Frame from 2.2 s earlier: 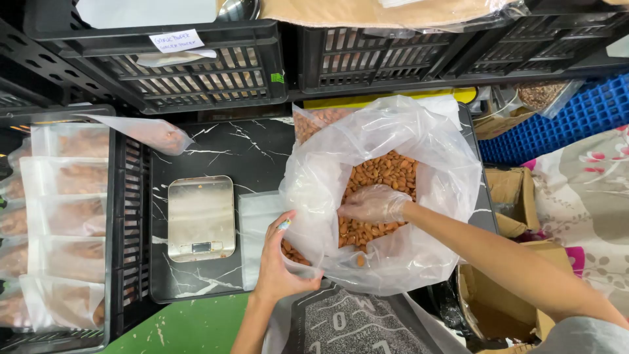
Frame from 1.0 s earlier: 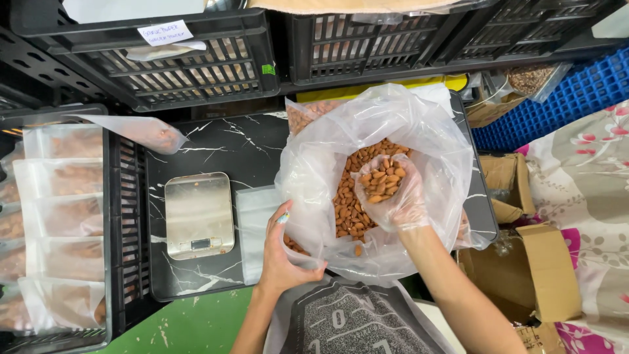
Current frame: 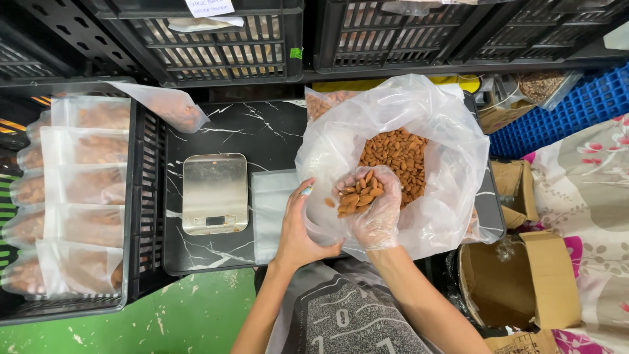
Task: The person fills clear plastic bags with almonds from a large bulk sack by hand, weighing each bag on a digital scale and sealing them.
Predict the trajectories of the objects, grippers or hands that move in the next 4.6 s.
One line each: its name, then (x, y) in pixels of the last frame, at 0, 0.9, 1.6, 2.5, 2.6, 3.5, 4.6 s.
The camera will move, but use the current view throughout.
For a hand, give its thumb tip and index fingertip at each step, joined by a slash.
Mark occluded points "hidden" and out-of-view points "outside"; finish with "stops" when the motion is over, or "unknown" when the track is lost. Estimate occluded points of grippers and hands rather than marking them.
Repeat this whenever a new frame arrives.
handful of almonds: (360, 194) (346, 199) hidden hidden hidden hidden hidden
handful of almonds: hidden hidden hidden hidden hidden (397, 162) (329, 201)
left hand: (345, 238)/(312, 193) (342, 234)/(308, 191) (340, 236)/(304, 195) (332, 239)/(305, 193) (338, 242)/(308, 194) (329, 233)/(307, 191) (335, 240)/(303, 192)
right hand: (380, 166)/(364, 177) (355, 167)/(348, 188) (341, 180)/(335, 200) (354, 163)/(358, 167) (358, 160)/(359, 163) (404, 139)/(403, 150) (342, 175)/(332, 191)

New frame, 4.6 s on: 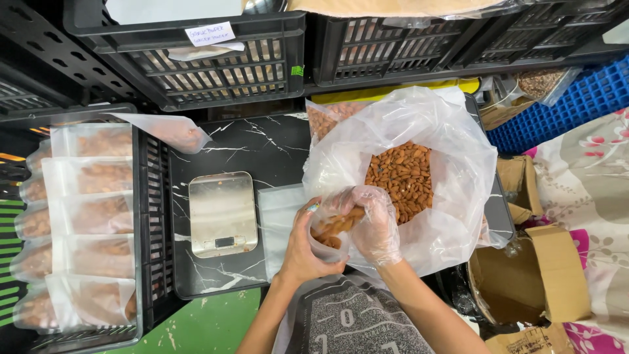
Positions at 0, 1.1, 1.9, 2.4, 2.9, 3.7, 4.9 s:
clear plastic pouch with almonds: (328, 235) (326, 239) (326, 239) (326, 239) (326, 239) (314, 240) (193, 212)
handful of almonds: hidden hidden (411, 175) (415, 177) (365, 202) hidden hidden
left hand: (350, 257)/(315, 211) (346, 259)/(316, 213) (344, 260)/(315, 212) (344, 260)/(316, 210) (345, 258)/(315, 209) (329, 255)/(298, 214) (163, 248)/(123, 220)
right hand: (354, 194)/(345, 210) (358, 196)/(360, 199) (412, 157)/(413, 158) (427, 158)/(428, 164) (374, 167)/(377, 183) (350, 171)/(355, 192) (282, 174)/(290, 205)

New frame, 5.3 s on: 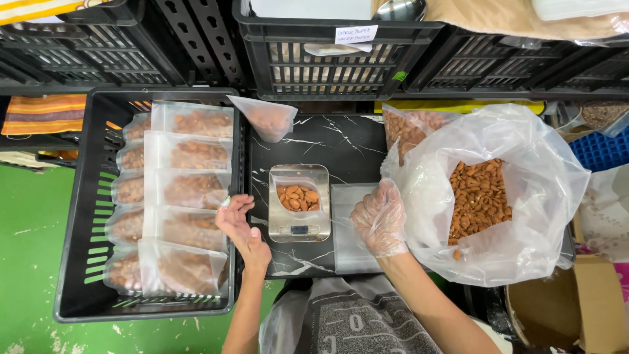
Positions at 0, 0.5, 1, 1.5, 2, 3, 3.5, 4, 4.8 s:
left hand: (255, 230)/(223, 203) (363, 256)/(358, 235) (424, 245)/(420, 240) (426, 242)/(421, 238) (368, 249)/(355, 238) (330, 208)/(278, 176) (327, 199)/(280, 175) (326, 202)/(276, 175) (353, 254)/(347, 232)
right hand: (383, 180)/(384, 206) (494, 200)/(489, 223) (464, 248)/(472, 254) (442, 254)/(454, 245) (436, 208)/(426, 180) (277, 208)/(289, 198) (331, 197)/(307, 176) (256, 197)/(285, 197) (376, 146)/(401, 174)

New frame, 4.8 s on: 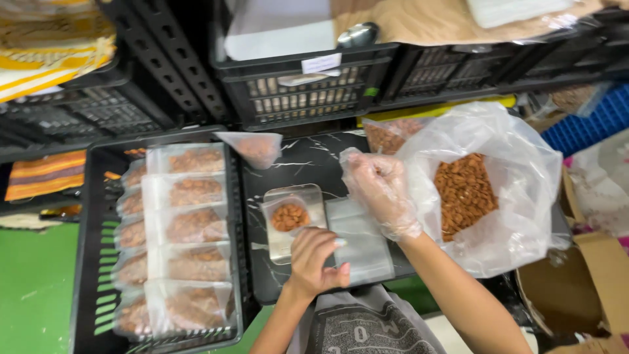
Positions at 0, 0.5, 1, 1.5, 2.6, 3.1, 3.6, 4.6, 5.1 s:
left hand: (347, 263)/(340, 243) (465, 246)/(455, 234) (462, 228)/(455, 218) (338, 249)/(326, 252) (313, 219)/(266, 205) (309, 225)/(259, 206) (232, 245)/(208, 237) (358, 247)/(351, 232) (467, 212)/(461, 200)
right hand: (350, 159)/(376, 181) (519, 158)/(525, 191) (527, 152)/(532, 185) (313, 218)/(318, 221) (253, 223)/(276, 217) (263, 190)/(288, 214) (288, 173)/(307, 204) (392, 174)/(402, 206) (488, 171)/(488, 167)

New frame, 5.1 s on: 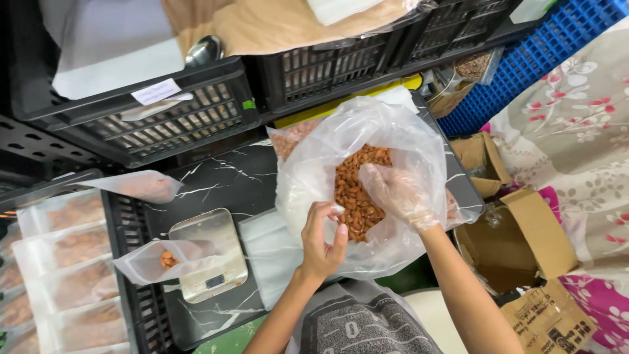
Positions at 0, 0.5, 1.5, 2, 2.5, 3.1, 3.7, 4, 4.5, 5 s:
clear plastic pouch with almonds: (169, 260) (169, 260) (166, 254) (154, 259) (181, 251) (187, 243) (186, 255) (177, 257) (169, 264) (157, 271)
left hand: (341, 224)/(339, 210) (323, 220)/(318, 208) (140, 271)/(118, 238) (124, 257)/(104, 253) (178, 287)/(166, 232) (190, 264)/(180, 239) (184, 256)/(180, 243) (159, 258)/(150, 249) (152, 260)/(129, 254) (144, 263)/(121, 258)
right hand: (372, 171)/(369, 168) (366, 158)/(365, 179) (181, 268)/(170, 244) (173, 246)/(171, 247) (170, 286)/(176, 240) (201, 261)/(207, 244) (184, 257)/(184, 244) (192, 246)/(189, 240) (181, 252)/(181, 247) (145, 261)/(153, 262)

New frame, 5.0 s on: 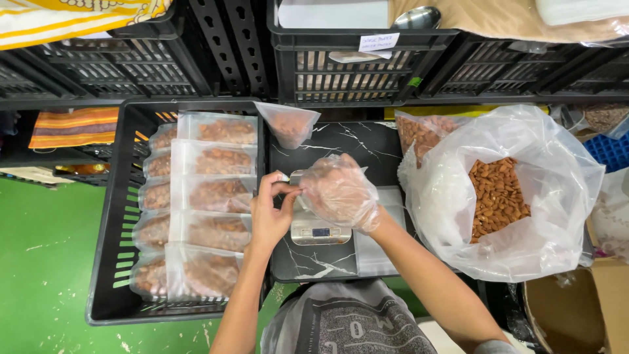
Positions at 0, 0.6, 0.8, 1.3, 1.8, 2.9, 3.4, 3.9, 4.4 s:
clear plastic pouch with almonds: (311, 201) (330, 187) (337, 181) (344, 121) (345, 115) stops
empty clear plastic pouch: (378, 241) (378, 241) (378, 241) (378, 241) (378, 241) (373, 184) (373, 167) (343, 184) (344, 186)
left hand: (298, 190)/(285, 179) (305, 176)/(295, 168) (311, 167)/(302, 159) (322, 114)/(320, 106) (360, 201)/(369, 179) (340, 206)/(341, 202) (361, 198)/(364, 198) (400, 203)/(388, 192) (387, 199)/(384, 202)
right hand: (309, 188)/(314, 191) (354, 174)/(358, 176) (372, 165)/(375, 168) (381, 118)/(382, 117) (383, 137)/(378, 125) (435, 148)/(426, 150) (394, 193)/(375, 174) (407, 187)/(384, 176) (395, 210)/(386, 168)

